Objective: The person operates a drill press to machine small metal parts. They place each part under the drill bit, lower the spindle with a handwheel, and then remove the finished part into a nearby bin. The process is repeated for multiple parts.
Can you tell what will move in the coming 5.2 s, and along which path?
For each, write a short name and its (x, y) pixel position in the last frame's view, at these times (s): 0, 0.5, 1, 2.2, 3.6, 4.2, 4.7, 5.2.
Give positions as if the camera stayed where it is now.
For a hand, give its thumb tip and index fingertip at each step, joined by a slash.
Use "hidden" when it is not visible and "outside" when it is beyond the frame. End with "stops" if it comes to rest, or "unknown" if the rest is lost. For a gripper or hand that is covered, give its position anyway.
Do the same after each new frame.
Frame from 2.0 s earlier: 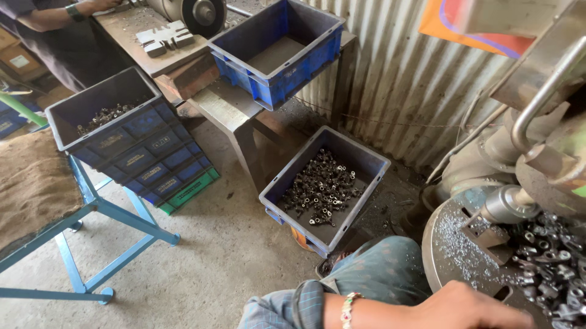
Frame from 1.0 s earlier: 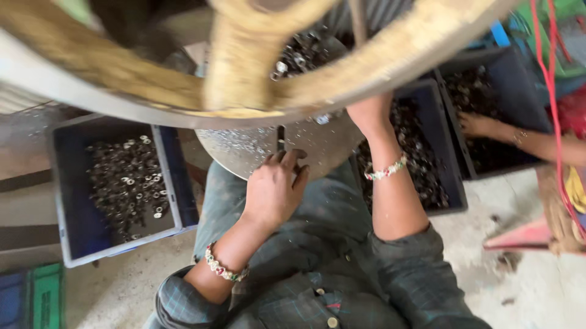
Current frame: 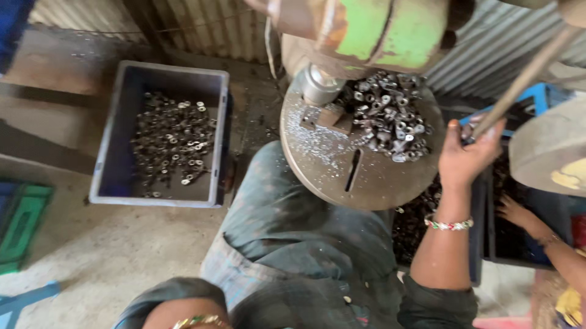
steel drill press feed lever: (522, 82) hidden hidden hidden hidden (530, 65) (529, 60) (527, 56)
handful of small dark metal parts: hidden hidden hidden (272, 111) (301, 97) (287, 92) (276, 95) (283, 97)
right hand: (452, 122)/(472, 124) (439, 128)/(454, 113) (426, 118)/(465, 100) (439, 110)/(453, 117) (476, 2)/(476, 0) (468, 130)/(470, 125) (459, 132)/(472, 116) (461, 129)/(470, 121)

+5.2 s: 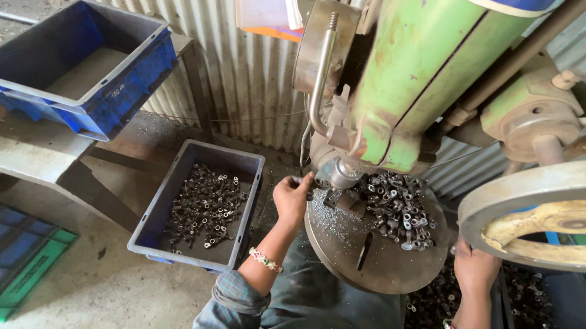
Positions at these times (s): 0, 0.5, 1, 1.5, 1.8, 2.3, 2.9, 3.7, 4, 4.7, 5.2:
steel drill press feed lever: (508, 178) (507, 196) (512, 217) (510, 211) (510, 211) (511, 211) (498, 187) (485, 215) (496, 209) (515, 203) (514, 203)
handful of small dark metal parts: (309, 186) (313, 193) (314, 186) (321, 193) (323, 195) (291, 179) hidden hidden hidden hidden hidden
handful of small dark metal parts: hidden hidden hidden hidden hidden hidden (354, 249) (325, 232) (315, 226) (328, 190) (326, 186)
left hand: (311, 174)/(306, 185) (311, 181)/(312, 190) (320, 179)/(314, 188) (324, 184)/(322, 191) (329, 187)/(327, 194) (286, 170)/(286, 179) (359, 258)/(360, 251) (362, 254)/(362, 242) (326, 234)/(315, 223) (329, 185)/(335, 184) (331, 186)/(332, 185)
right hand: (463, 232)/(470, 226) (466, 234)/(466, 231) (470, 241)/(471, 235) (469, 230)/(469, 225) (456, 163)/(455, 159) (465, 231)/(464, 226) (450, 218)/(465, 219) (457, 217)/(469, 215) (462, 217)/(478, 217) (470, 214)/(482, 216) (460, 135)/(463, 134)

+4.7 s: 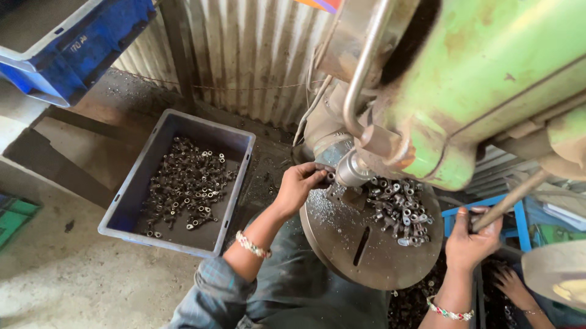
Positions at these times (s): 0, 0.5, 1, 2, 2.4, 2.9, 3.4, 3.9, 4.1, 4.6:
steel drill press feed lever: (509, 201) (508, 200) (506, 200) hidden hidden (455, 191) (460, 185) (469, 190) (473, 192) (482, 197)
handful of small dark metal parts: (325, 176) (322, 172) (313, 168) (319, 174) (267, 185) hidden hidden hidden hidden hidden
left hand: (326, 172)/(333, 171) (328, 172)/(328, 171) (314, 160)/(307, 169) (328, 165)/(324, 174) (281, 180)/(274, 175) (418, 248)/(427, 228) (418, 236)/(432, 213) (384, 260)/(399, 241) (377, 263)/(384, 251) (395, 238)/(393, 232)
right hand: (463, 207)/(474, 211) (464, 127)/(466, 125) (463, 219)/(459, 215) (459, 158)/(456, 158) (459, 221)/(461, 224) (426, 216)/(440, 212) (427, 213)/(452, 207) (435, 217)/(468, 201) (432, 216)/(471, 203) (439, 219)/(475, 209)

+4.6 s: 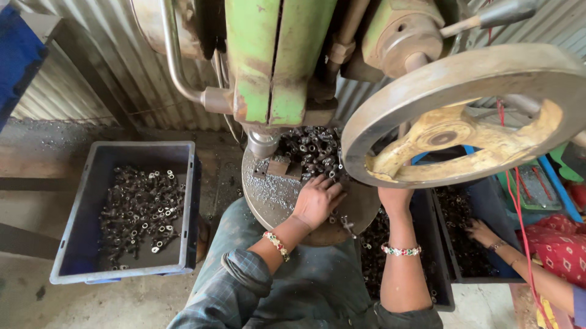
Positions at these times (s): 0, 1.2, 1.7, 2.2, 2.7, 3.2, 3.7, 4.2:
steel drill press feed lever: (403, 134) (422, 128) (427, 131) (431, 110) (415, 99) (424, 121) (421, 135) hidden
handful of small dark metal parts: hidden (245, 191) (258, 158) (261, 157) (258, 156) (232, 153) (256, 160) (260, 162)
left hand: (342, 195)/(339, 190) (253, 193)/(247, 182) (256, 159)/(255, 154) (264, 158)/(261, 152) (258, 155)/(260, 153) (225, 143)/(229, 152) (257, 149)/(257, 159) (261, 151)/(261, 160)
right hand: (375, 166)/(400, 146) (389, 158)/(399, 152) (393, 159)/(404, 153) (392, 118)/(396, 112) (382, 100)/(381, 102) (396, 161)/(395, 160) (395, 159)/(392, 156) (373, 80)/(375, 77)

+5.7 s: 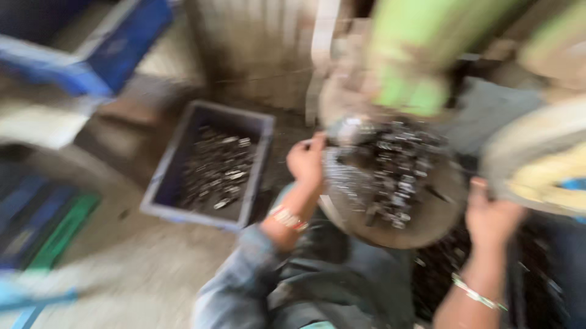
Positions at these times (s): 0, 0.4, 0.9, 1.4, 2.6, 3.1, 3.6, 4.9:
steel drill press feed lever: hidden hidden (510, 169) hidden hidden (522, 151) (519, 150) (529, 136)
handful of small dark metal parts: hidden (310, 147) (240, 144) hidden hidden hidden hidden hidden
handful of small dark metal parts: hidden hidden hidden hidden (317, 165) (322, 143) (326, 147) (323, 141)
left hand: (321, 133)/(319, 143) (306, 140)/(307, 148) (222, 140)/(233, 135) (339, 205)/(337, 199) (309, 165)/(308, 157) (324, 145)/(325, 138) (325, 144)/(328, 141) (324, 134)/(321, 144)
right hand: (478, 186)/(500, 173) (478, 197)/(486, 188) (473, 192)/(483, 191) (464, 190)/(472, 191) (459, 171)/(473, 163) (471, 175)/(485, 173) (479, 157)/(485, 150) (474, 191)/(497, 181)

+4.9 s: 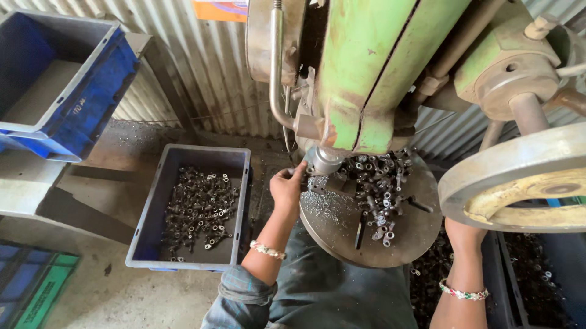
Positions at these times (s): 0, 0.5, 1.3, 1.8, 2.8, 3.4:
steel drill press feed lever: (490, 139) (462, 118) (496, 148) (495, 150) (491, 156) (493, 158)
handful of small dark metal parts: (303, 170) (307, 173) (236, 206) hidden hidden hidden
left hand: (302, 163)/(301, 173) (310, 165)/(308, 177) (232, 191)/(227, 193) (388, 230)/(380, 209) (314, 185)/(311, 176) (313, 180)/(310, 165)
right hand: (452, 197)/(470, 184) (444, 111)/(443, 107) (453, 189)/(468, 184) (445, 182)/(467, 175) stops

